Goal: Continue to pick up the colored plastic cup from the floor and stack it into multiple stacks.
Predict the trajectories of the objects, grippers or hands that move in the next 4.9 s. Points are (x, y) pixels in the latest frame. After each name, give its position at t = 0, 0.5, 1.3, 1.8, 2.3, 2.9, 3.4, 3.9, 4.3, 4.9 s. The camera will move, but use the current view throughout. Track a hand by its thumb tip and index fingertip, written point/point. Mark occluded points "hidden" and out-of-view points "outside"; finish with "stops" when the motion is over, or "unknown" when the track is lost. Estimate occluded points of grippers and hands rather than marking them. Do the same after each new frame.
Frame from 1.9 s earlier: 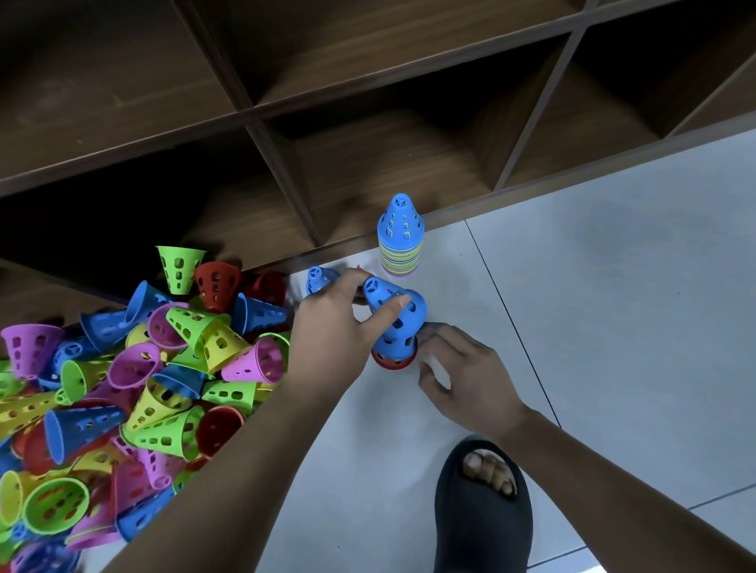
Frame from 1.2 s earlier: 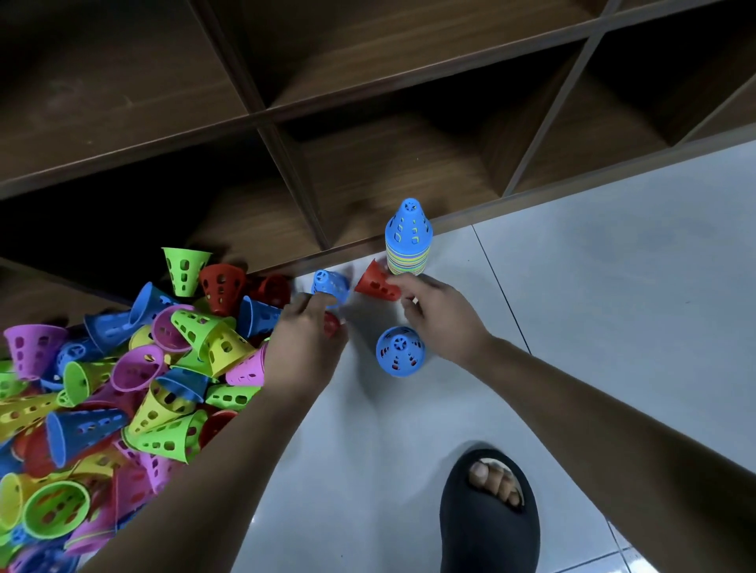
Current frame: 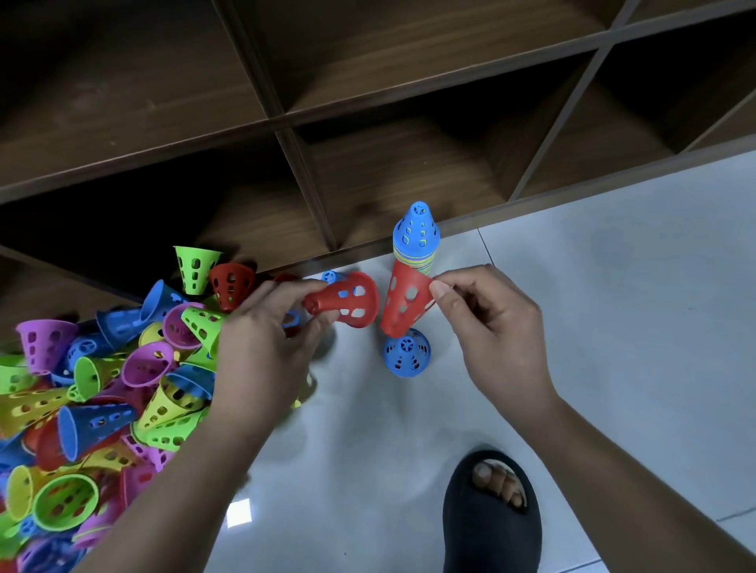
red perforated cup: (405, 300) (409, 347) hidden hidden hidden hidden hidden hidden hidden hidden
red perforated cup: (345, 300) (377, 323) (413, 355) (413, 355) (413, 355) hidden hidden hidden hidden hidden
blue perforated cup: (331, 279) (331, 279) (340, 289) (349, 322) (406, 341) hidden hidden hidden hidden hidden
short stack of red and blue cups: (406, 356) (406, 356) (406, 356) (406, 356) (406, 356) (382, 326) (374, 269) stops
left hand: (329, 315)/(322, 284) (357, 341)/(359, 308) (334, 303)/(335, 267) (336, 321)/(345, 305) (390, 352)/(404, 323) (384, 326)/(385, 297) (370, 265)/(369, 239) (280, 329)/(280, 303) (161, 418)/(144, 383) (168, 463)/(141, 423)
right hand: (440, 287)/(436, 293) (437, 341)/(436, 358) (440, 370)/(436, 368) (429, 384)/(427, 375) (427, 383)/(424, 377) (395, 367)/(399, 336) (377, 309)/(381, 277) (352, 346)/(347, 333) (304, 378)/(301, 367) (226, 478)/(218, 425)

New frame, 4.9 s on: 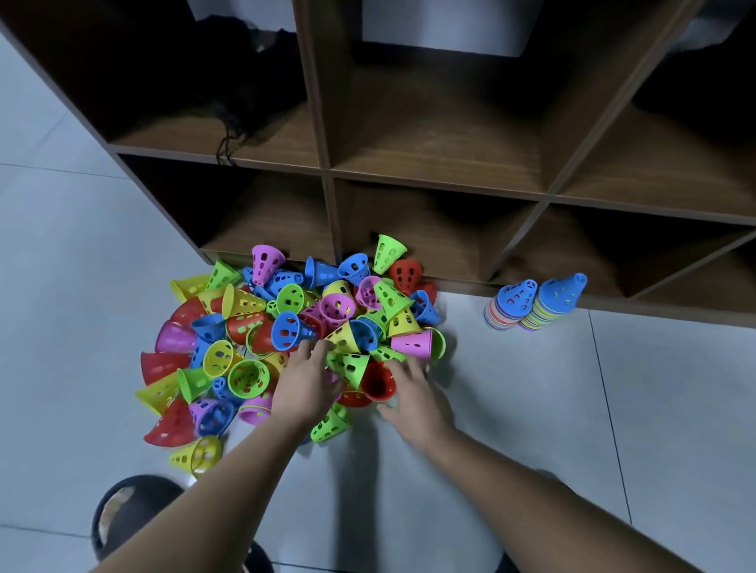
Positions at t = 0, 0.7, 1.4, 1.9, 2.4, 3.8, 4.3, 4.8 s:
green perforated cup: (348, 367) (352, 374) (358, 396) (365, 393) (380, 397) (376, 439) stops
nested red and blue cups: (377, 380) (386, 375) (389, 398) (404, 399) (405, 404) hidden hidden hidden
pink perforated cup: hidden hidden hidden hidden (442, 373) (447, 397) (429, 422) (424, 424)
left hand: (340, 381)/(331, 346) (356, 380)/(342, 358) (361, 406)/(350, 387) (378, 398)/(367, 394) (397, 400)/(391, 388) (374, 419)/(358, 391) (371, 391)/(347, 391) (386, 398)/(357, 396)
right hand: (381, 408)/(386, 369) (366, 389)/(384, 364) (381, 387)/(372, 391) (403, 382)/(396, 384) (399, 388)/(388, 389) (443, 412)/(455, 402) (418, 433)/(435, 427) (414, 434)/(427, 426)

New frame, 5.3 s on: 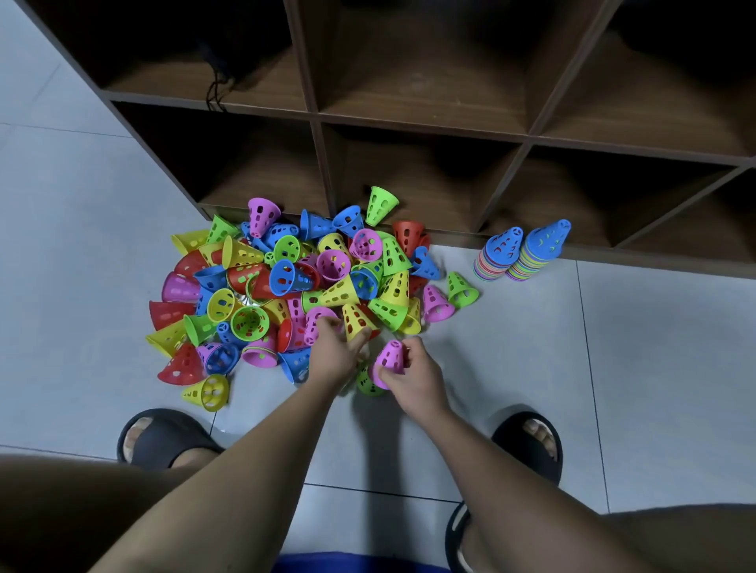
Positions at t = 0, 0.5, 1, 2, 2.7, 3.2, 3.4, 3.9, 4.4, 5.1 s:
pink perforated cup: (389, 363) (370, 382) hidden hidden hidden hidden hidden hidden hidden hidden
yellow perforated cup: (357, 321) (376, 355) (372, 378) (372, 378) hidden hidden hidden hidden hidden hidden
green perforated cup: (389, 313) (389, 313) (389, 313) (376, 342) (381, 384) hidden hidden hidden hidden hidden
blue perforated cup: (295, 365) (295, 365) (295, 365) (309, 379) (362, 360) (369, 375) (374, 377) (374, 377) (374, 377) hidden
yellow perforated cup: hidden hidden hidden (414, 319) (414, 319) (414, 319) (414, 319) (412, 315) (402, 331) (370, 378)
green perforated cup: (323, 359) (323, 359) (338, 370) (306, 360) (306, 360) (306, 360) (306, 360) hidden hidden (296, 408)
left hand: (369, 327)/(339, 325) (388, 374)/(356, 346) (357, 380)/(336, 360) (314, 395)/(291, 381) (372, 370)/(353, 355) (376, 384)/(359, 359) (368, 365)/(348, 350) (317, 384)/(305, 364) (323, 410)/(307, 375) (315, 409)/(291, 396)
right hand: (379, 373)/(396, 356) (398, 380)/(402, 364) (403, 334)/(405, 324) (393, 342)/(396, 336) (400, 382)/(395, 376) (405, 350)/(402, 352) (415, 326)/(414, 334) (416, 320)/(419, 329) (418, 347)/(417, 342) (396, 375)/(396, 369)

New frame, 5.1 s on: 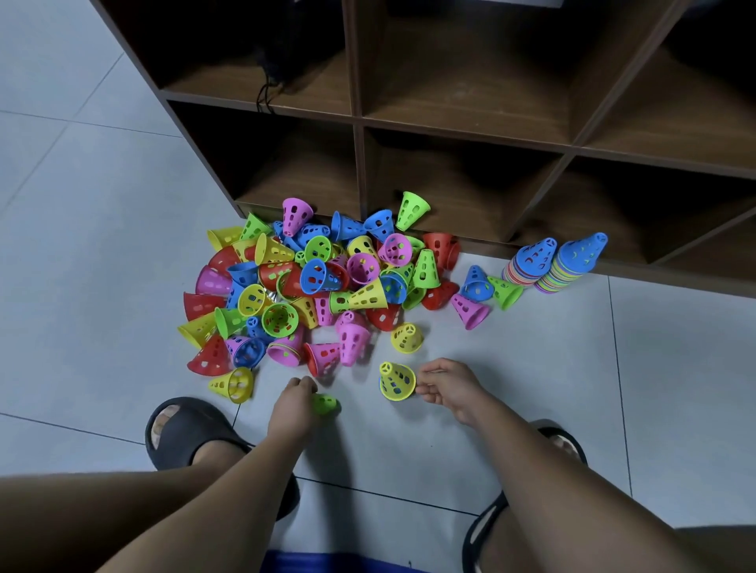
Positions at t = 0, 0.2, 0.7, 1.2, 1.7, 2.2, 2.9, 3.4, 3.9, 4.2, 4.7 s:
green perforated cup: (324, 405) (328, 406) (380, 359) (398, 355) (407, 379) hidden hidden hidden hidden hidden hidden
pink perforated cup: (470, 312) (470, 312) (472, 308) (465, 319) (419, 343) (409, 382) (410, 374) (411, 375) (411, 375) hidden hidden
pink perforated cup: (353, 343) (353, 343) (353, 343) (353, 343) (353, 343) (368, 358) (378, 358) (404, 323) (415, 353) (413, 376) (408, 379)
green perforated cup: (506, 292) (506, 292) (506, 292) (506, 292) (506, 292) (506, 292) (506, 292) (506, 292) (505, 289) (498, 310) (437, 329)
left hand: (338, 409)/(315, 394) (325, 408)/(320, 387) (387, 370)/(374, 352) (403, 360)/(386, 344) (391, 392)/(388, 364) (359, 379)/(356, 348) (367, 359)/(363, 359) (375, 320)/(380, 330) (390, 344)/(393, 357) (388, 363)/(388, 375) (384, 354)/(383, 356)
right hand: (421, 380)/(421, 375) (434, 371)/(431, 365) (457, 330)/(460, 319) (468, 333)/(463, 332) (437, 350)/(436, 344) (431, 373)/(432, 369) (428, 362)/(432, 369) (493, 325)/(491, 322) (497, 308)/(493, 303) (505, 314)/(503, 312) (457, 347)/(464, 339)

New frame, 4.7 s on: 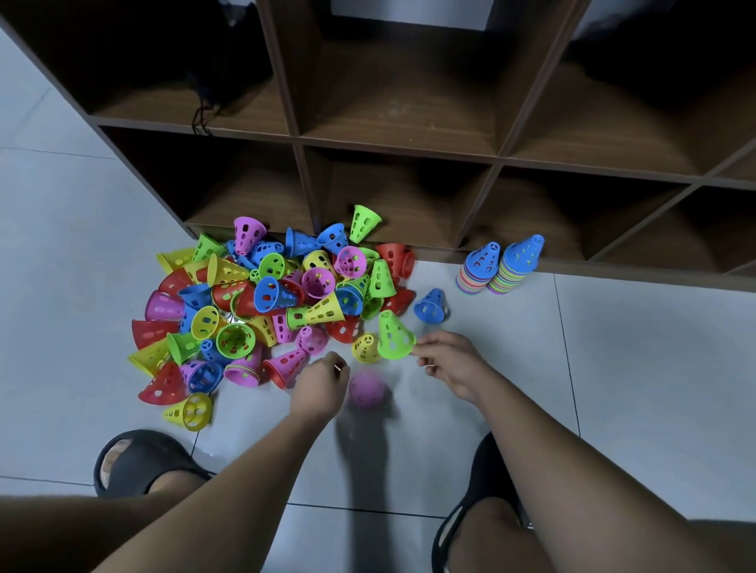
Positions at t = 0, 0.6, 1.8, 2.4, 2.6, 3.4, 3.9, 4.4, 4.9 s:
green perforated cup: (393, 337) (368, 385) (367, 396) (367, 396) hidden hidden hidden hidden hidden
yellow perforated cup: (365, 347) (365, 347) (367, 344) (372, 379) (370, 393) hidden hidden hidden hidden
blue perforated cup: (431, 307) (431, 307) (437, 294) (390, 331) (381, 349) (365, 388) (365, 388) (365, 388) hidden
yellow perforated cup: (325, 311) (325, 311) (325, 311) (325, 311) (325, 311) (325, 311) (323, 313) (357, 347) (365, 388)
blue perforated cup: (273, 295) (273, 295) (273, 295) (273, 295) (273, 295) (273, 295) (274, 297) (320, 301) (351, 360)
left hand: (342, 366)/(342, 368) (359, 346)/(355, 337) (363, 346)/(360, 329) (376, 368)/(365, 353) (372, 387)/(361, 373) (281, 320)/(270, 300) (291, 323)/(287, 311) (296, 290)/(295, 285) (317, 361)/(320, 357)
right hand: (411, 354)/(418, 345) (391, 393)/(393, 384) (444, 309)/(441, 302) (408, 346)/(412, 337) (402, 361)/(402, 354) (377, 347)/(368, 343) (336, 320)/(330, 311) (378, 348)/(380, 342) (384, 388)/(382, 387)

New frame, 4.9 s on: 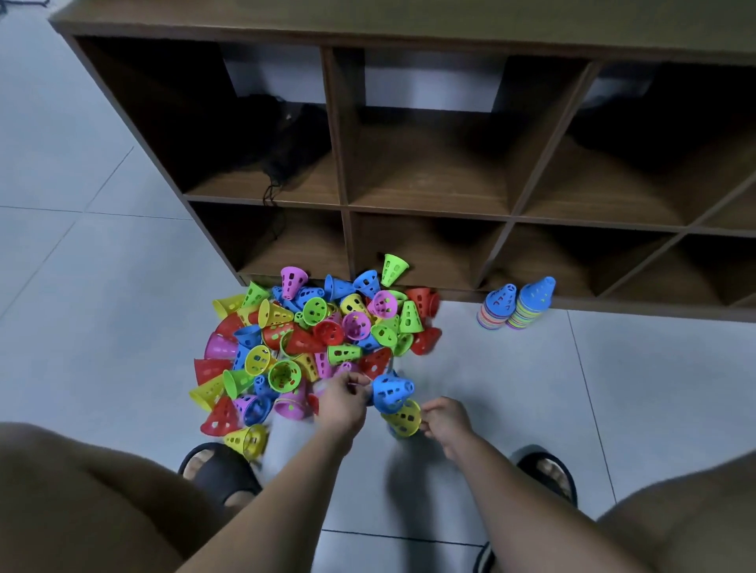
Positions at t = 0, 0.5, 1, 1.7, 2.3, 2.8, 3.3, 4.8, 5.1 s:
blue perforated cup: (391, 392) (401, 407) (401, 412) (402, 418) (402, 418) (402, 418) hidden hidden hidden
blue perforated cup: (389, 363) (389, 363) (389, 363) (374, 375) (381, 375) (394, 384) (404, 420) (393, 414) (393, 414)
yellow perforated cup: (246, 442) (246, 442) (246, 442) (254, 435) (262, 429) (347, 401) (363, 384) (411, 418) (411, 418)
left hand: (362, 393)/(365, 389) (370, 406)/(375, 400) (377, 413)/(374, 407) (269, 428)/(269, 425) (257, 445)/(256, 448) (359, 401)/(343, 417) (341, 379)/(348, 403) (384, 369)/(383, 356) (379, 370)/(379, 366)
right hand: (420, 418)/(418, 417) (426, 420)/(419, 418) (420, 418)/(419, 415) (391, 384)/(387, 386) (403, 379)/(398, 378) (413, 388)/(414, 382) (428, 416)/(422, 412) (424, 359)/(418, 342) (436, 356)/(433, 345)

